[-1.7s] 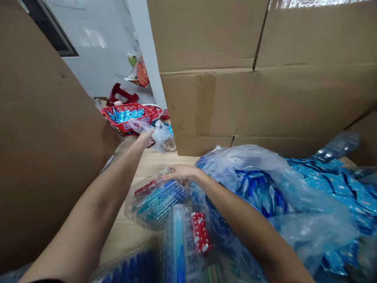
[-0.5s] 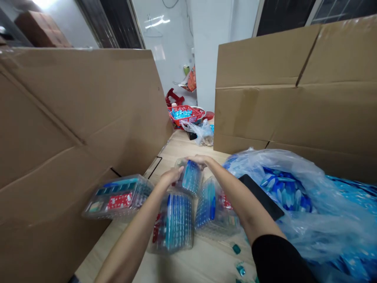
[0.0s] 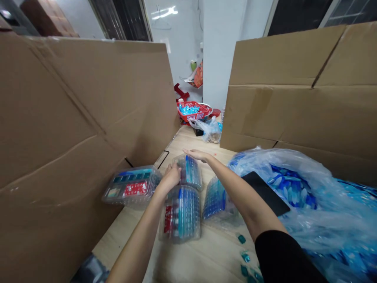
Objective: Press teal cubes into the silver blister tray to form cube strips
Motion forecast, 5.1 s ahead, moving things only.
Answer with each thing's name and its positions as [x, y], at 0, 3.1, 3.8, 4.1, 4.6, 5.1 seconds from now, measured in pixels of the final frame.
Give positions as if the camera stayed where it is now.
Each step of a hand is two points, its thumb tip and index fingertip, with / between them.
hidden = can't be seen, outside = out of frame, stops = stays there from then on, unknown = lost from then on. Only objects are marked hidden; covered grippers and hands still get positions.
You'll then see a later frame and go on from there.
right hand: [184, 156]/[185, 154] outside outside outside [256, 236]/[251, 227] [239, 212]/[241, 204]

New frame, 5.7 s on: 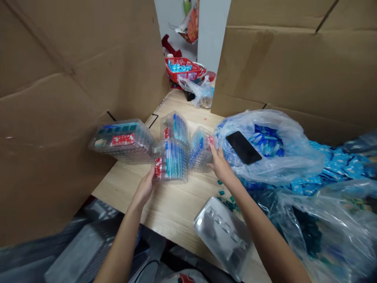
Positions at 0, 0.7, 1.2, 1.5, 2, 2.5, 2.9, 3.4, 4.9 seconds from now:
stack of filled clear blister packs: [202, 149] [203, 140] stops
stack of filled clear blister packs: [171, 161] [187, 171] [186, 174] [187, 173] [184, 171] stops
silver blister tray: [224, 237] [224, 237] [224, 237] [224, 237] [224, 237] [226, 220] [216, 229] [215, 238] [225, 249]
left hand: [156, 165]/[161, 167] [177, 179]/[157, 170] [178, 171]/[169, 161] [177, 168]/[170, 161] [163, 169]/[160, 173] [208, 253]/[215, 243] [201, 232]/[204, 223] [191, 240]/[198, 234] [201, 219]/[203, 211]
right hand: [205, 162]/[209, 146] [206, 171]/[205, 160] [213, 195]/[211, 182] [205, 193]/[206, 182] [218, 196]/[212, 189] [255, 251]/[259, 223] [242, 241]/[242, 223] [306, 247]/[289, 228] [278, 214]/[277, 207]

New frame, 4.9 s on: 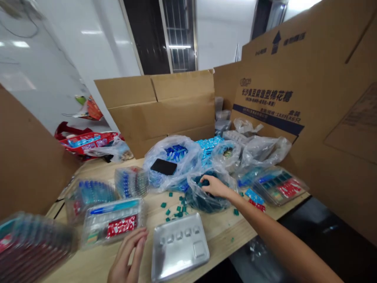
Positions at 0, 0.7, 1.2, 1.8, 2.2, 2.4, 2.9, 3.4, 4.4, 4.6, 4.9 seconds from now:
handful of teal cubes: [205, 183] [212, 187] [204, 196] [180, 222] [177, 227] [180, 229] [185, 233] [181, 235] [194, 235] [193, 237] [193, 240]
teal cube: hidden hidden hidden [171, 217] [165, 224] [165, 226] [170, 230] [169, 231] [130, 230] [141, 249] [155, 240]
left hand: [140, 246]/[145, 238] [208, 192]/[210, 181] [196, 194]/[199, 192] [168, 220]/[170, 216] [162, 232]/[163, 231] [164, 233]/[165, 233] [172, 240]/[176, 235] [164, 248]/[167, 234] [126, 234]/[128, 221] [136, 258]/[140, 252] [150, 251]/[160, 239]
right hand: [196, 187]/[196, 184] [212, 172]/[211, 173] [206, 176]/[197, 185] [170, 225]/[170, 221] [166, 230]/[166, 225] [168, 230]/[166, 229] [176, 240]/[169, 229] [167, 244]/[169, 234] [190, 215]/[187, 223] [189, 216]/[187, 224] [189, 220]/[187, 228]

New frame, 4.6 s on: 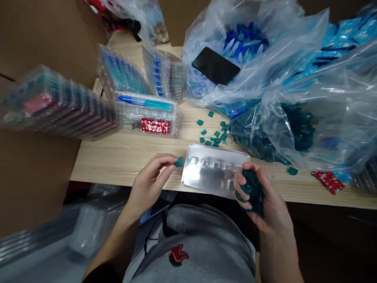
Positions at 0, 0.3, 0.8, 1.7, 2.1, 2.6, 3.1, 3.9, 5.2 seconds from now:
handful of teal cubes: [252, 191] [249, 192] [240, 191] [234, 199] [232, 200] [252, 196] [261, 193] [235, 190] [244, 196]
teal cube: [179, 162] [195, 162] stops
teal cube: hidden hidden hidden [218, 180] [211, 189] [207, 155] hidden hidden [208, 163]
left hand: [174, 166]/[178, 162] [188, 166]/[200, 162] [193, 165]/[201, 157] [212, 179]/[218, 173] [206, 188]/[213, 186] [203, 153]/[208, 156] [199, 167]/[209, 165] [215, 180]/[225, 179] [216, 186]/[214, 181]
right hand: [257, 165]/[242, 167] [253, 168]/[240, 170] [248, 164]/[225, 160] [224, 184]/[220, 178] [216, 188]/[214, 187] [253, 175]/[240, 172] [273, 167]/[244, 166] [240, 172]/[232, 173] [227, 185]/[219, 184]

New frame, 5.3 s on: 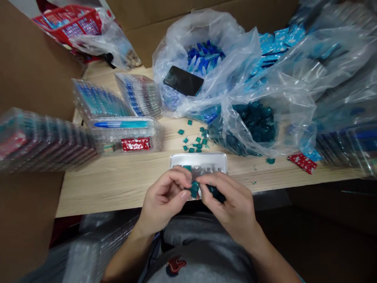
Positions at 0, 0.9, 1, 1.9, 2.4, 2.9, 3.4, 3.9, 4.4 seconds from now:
handful of teal cubes: [216, 193] [221, 208] [227, 203] [220, 197] [226, 199] [212, 202] [234, 188] [239, 185] [232, 188]
teal cube: [194, 189] [187, 191] [187, 190] [196, 186] [192, 194] [195, 199] [186, 195] [197, 170] [196, 171]
left hand: [189, 191]/[188, 188] [180, 190]/[181, 184] [180, 191]/[178, 184] [191, 187]/[193, 179] [186, 198]/[185, 195] [192, 207]/[186, 207] [177, 192]/[182, 182] [197, 174]/[203, 168] [203, 183]/[205, 167]
right hand: [201, 183]/[192, 186] [201, 194]/[192, 197] [213, 188]/[205, 193] [206, 188]/[198, 185] [207, 189]/[201, 186] [205, 189]/[198, 192] [217, 179]/[214, 183] [227, 177]/[224, 179] [231, 161]/[222, 173]

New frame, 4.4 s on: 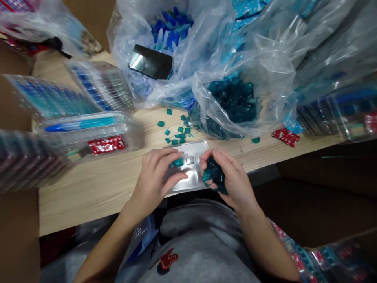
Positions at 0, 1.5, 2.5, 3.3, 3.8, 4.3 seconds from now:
handful of teal cubes: [214, 175] [197, 183] [206, 186] [212, 174] [209, 152] [224, 169]
teal cube: hidden hidden [178, 181] [192, 172] [191, 158] [193, 159]
left hand: [187, 174]/[186, 157] [175, 176]/[183, 172] [176, 184]/[174, 182] [186, 183]/[189, 175] [189, 164]/[193, 160] [191, 162]/[196, 156]
right hand: [210, 146]/[204, 160] [188, 174]/[180, 165] [186, 177]/[178, 182] [201, 179]/[199, 182] [196, 152]/[195, 154] [221, 132]/[199, 142]

